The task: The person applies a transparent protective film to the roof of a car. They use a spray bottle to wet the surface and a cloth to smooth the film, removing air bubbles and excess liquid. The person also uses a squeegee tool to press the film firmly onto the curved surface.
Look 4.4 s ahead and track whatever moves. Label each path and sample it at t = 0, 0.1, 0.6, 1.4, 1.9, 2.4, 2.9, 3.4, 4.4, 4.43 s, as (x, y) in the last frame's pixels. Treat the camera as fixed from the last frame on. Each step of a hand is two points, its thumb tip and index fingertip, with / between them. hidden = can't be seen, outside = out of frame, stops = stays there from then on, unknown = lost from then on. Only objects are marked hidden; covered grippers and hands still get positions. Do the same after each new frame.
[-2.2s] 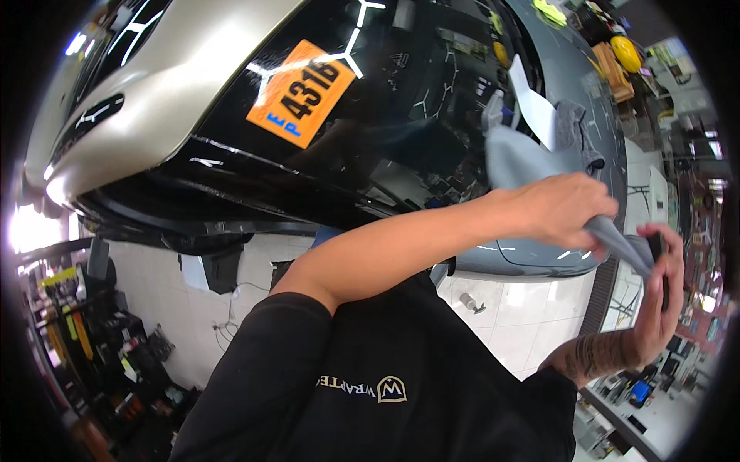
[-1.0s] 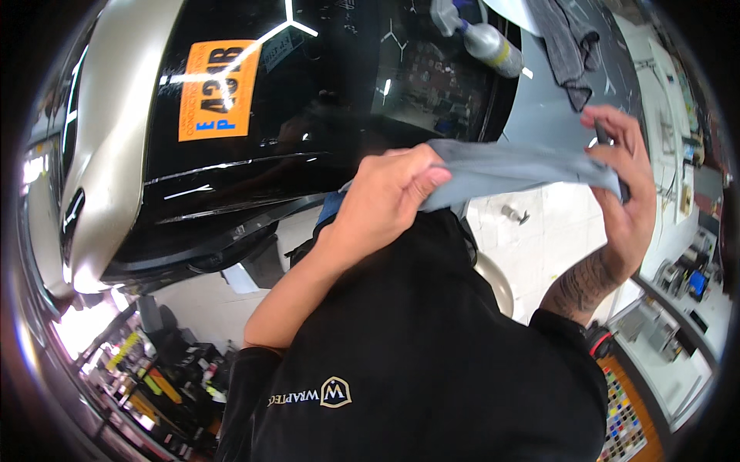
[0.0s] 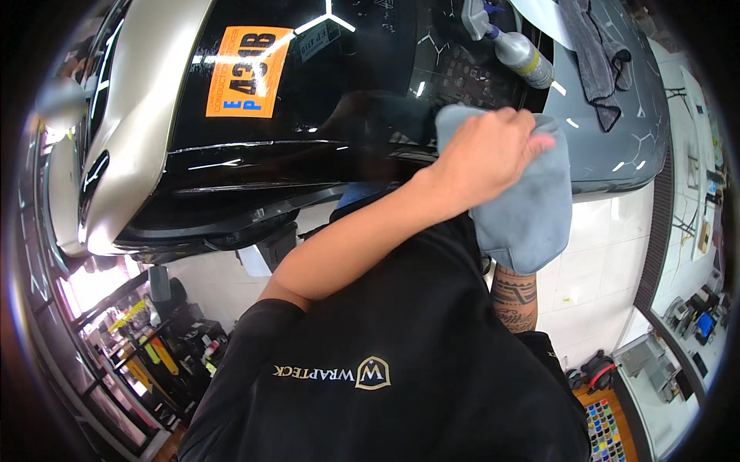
light blue-gray microfiber cloth: (520, 202) (515, 203) (398, 187) (388, 162) (394, 160) (366, 161) (336, 169) (311, 174) (254, 170) (257, 172)
left hand: (546, 141)/(522, 132) (527, 140)/(502, 132) (386, 169)/(387, 164) (382, 182)/(387, 158) (378, 188)/(384, 166) (336, 187)/(347, 165) (312, 201)/(324, 182) (286, 205)/(300, 181) (223, 205)/(240, 180) (223, 204)/(240, 180)
right hand: (501, 175)/(512, 151) (495, 183)/(506, 161) (397, 196)/(387, 157) (385, 183)/(360, 160) (380, 191)/(354, 168) (341, 195)/(319, 168) (312, 196)/(291, 177) (304, 197)/(277, 182) (239, 198)/(213, 184) (237, 197)/(212, 183)

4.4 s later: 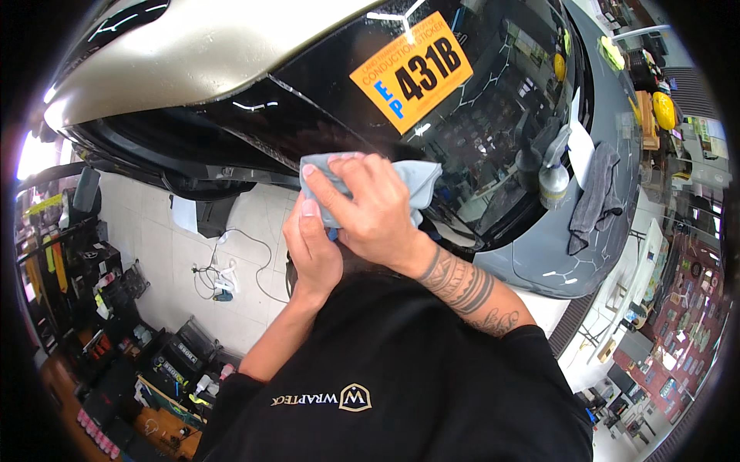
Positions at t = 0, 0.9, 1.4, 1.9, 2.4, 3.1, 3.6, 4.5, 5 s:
light blue-gray microfiber cloth: (370, 187) (329, 145) (336, 158) (311, 147) (368, 102) (437, 247) (460, 261) (454, 257) (469, 230)
left hand: (302, 194)/(323, 172) (240, 108)/(272, 107) (307, 152)/(299, 117) (269, 129)/(265, 107) (239, 129)/(240, 104) (228, 137)/(236, 114) (298, 149)/(311, 129) (381, 172)/(392, 157) (374, 222)/(399, 205)
right hand: (324, 196)/(312, 164) (274, 107)/(264, 74) (315, 121)/(302, 84) (307, 128)/(285, 81) (334, 45)/(323, 40) (428, 210)/(435, 194) (481, 248)/(488, 239) (476, 245)/(477, 246) (435, 232)/(430, 216)

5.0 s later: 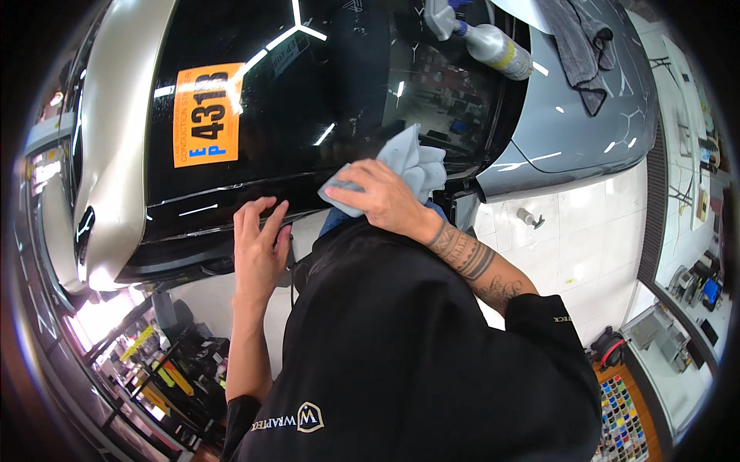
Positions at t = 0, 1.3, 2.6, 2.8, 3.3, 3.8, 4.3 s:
light blue-gray microfiber cloth: (395, 171) (321, 178) (462, 192) (444, 208) (464, 199) (474, 197) (428, 151)
left hand: (283, 230)/(287, 205) (213, 222)/(205, 205) (111, 233)/(103, 218) (115, 250)/(108, 237) (115, 249)/(108, 233) (315, 183)/(325, 172) (443, 149)/(458, 161)
right hand: (363, 196)/(331, 190) (294, 180)/(273, 171) (489, 150)/(495, 154) (461, 179)/(472, 176) (491, 180)/(496, 184) (499, 174)/(505, 178) (495, 221)/(472, 217)

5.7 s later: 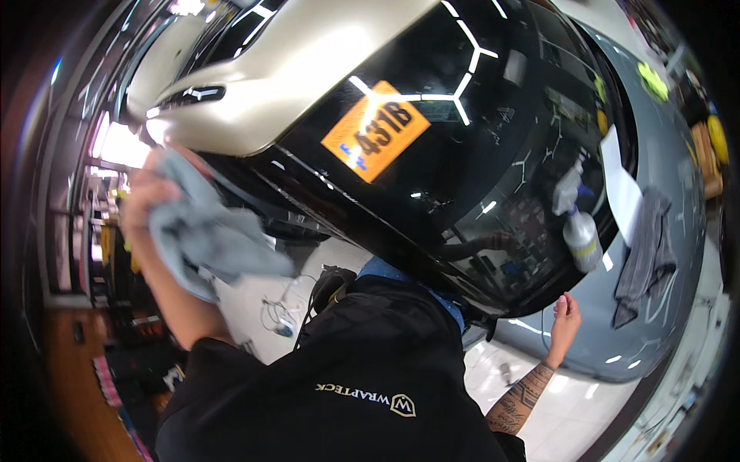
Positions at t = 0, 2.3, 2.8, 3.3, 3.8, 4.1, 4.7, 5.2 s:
light blue-gray microfiber cloth: (206, 225) (261, 160) (355, 206) stops
spray bottle with yellow label: (579, 231) (341, 308) (353, 283) (331, 209) (337, 205) (341, 207) (324, 206) (312, 203)
transparent protective film strip: (341, 219) (341, 219) (341, 219) (341, 219) (341, 219) (337, 228) (323, 224) (310, 220)
left hand: (169, 195)/(192, 172) (269, 164)/(264, 155) (358, 244)/(394, 221) (330, 204)/(343, 192) (327, 179)/(345, 160) (330, 181)/(348, 163) (311, 186)/(320, 150) (288, 175)/(299, 150)
right hand: (562, 300)/(563, 297) (339, 305)/(358, 303) (353, 272)/(372, 277) (326, 227)/(332, 207) (339, 216)/(342, 201) (331, 216)/(335, 206) (321, 210)/(320, 217) (314, 220)/(312, 209)

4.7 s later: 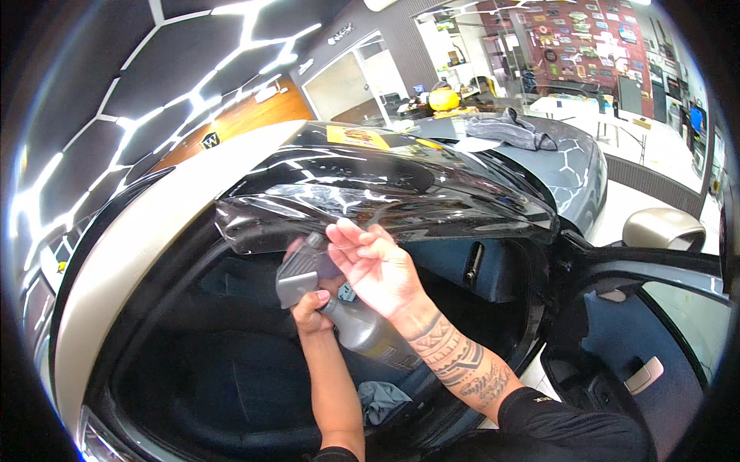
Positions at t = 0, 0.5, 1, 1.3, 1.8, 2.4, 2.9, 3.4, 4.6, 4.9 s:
spray bottle with yellow label: (358, 326) (343, 317) (316, 313) (319, 309) (312, 322) (322, 323) (327, 324) (352, 324) (420, 296) (440, 305)
transparent protective film strip: (382, 216) (376, 214) (375, 208) (374, 201) (372, 205) (382, 206) (378, 204) (373, 210) (374, 208) (390, 207)
left hand: (323, 295)/(300, 243) (285, 294)/(280, 237) (286, 287)/(266, 243) (293, 285)/(289, 241) (283, 291)/(270, 257) (273, 287)/(266, 253) (277, 289)/(275, 255) (305, 285)/(315, 253) (347, 269)/(346, 225) (349, 270)/(342, 218)
right hand: (362, 250)/(370, 241) (370, 239)/(354, 222) (313, 221)/(303, 213) (291, 208)/(279, 203) (258, 209)/(241, 209) (262, 220)/(250, 202) (267, 215)/(257, 205) (331, 222)/(324, 201) (330, 236)/(323, 201) (401, 220)/(385, 211)

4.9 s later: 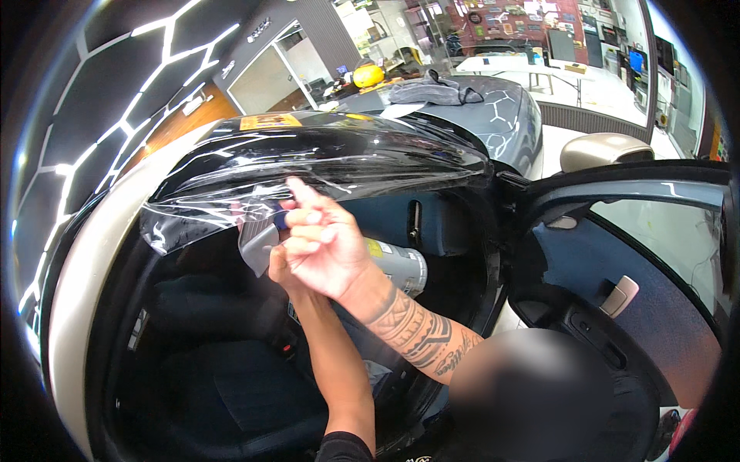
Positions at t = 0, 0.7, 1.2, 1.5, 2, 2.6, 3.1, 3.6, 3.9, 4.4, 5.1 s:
light blue-gray microfiber cloth: (378, 373) (378, 373) (378, 373) (378, 373) (378, 373) (378, 373) (378, 373) (378, 373) (378, 373) (366, 378) (426, 241)
spray bottle with yellow label: (382, 266) (388, 261) (418, 252) (436, 245) (465, 235) (475, 233) (425, 298) (304, 376) (312, 377) (316, 384) (316, 384)
transparent protective film strip: (312, 181) (321, 177) (351, 177) (358, 178) (397, 171) (365, 159) stops
left hand: (284, 249)/(269, 202) (312, 245)/(314, 215) (379, 236)/(346, 192) (404, 232)/(399, 197) (445, 225)/(447, 207) (447, 250)/(435, 221) (388, 299)/(358, 290) (284, 371)/(271, 379) (310, 383)/(316, 395) (352, 375)/(341, 376) (402, 303)/(393, 288)
right hand: (315, 185)/(298, 181) (342, 194)/(341, 181) (423, 182)/(423, 176) (431, 192)/(424, 184) (459, 189)/(453, 186) (475, 219)/(469, 214) (465, 312)/(462, 266) (508, 365)/(508, 339) (526, 361)/(532, 341) (536, 379)/(541, 361) (400, 281)/(400, 280)

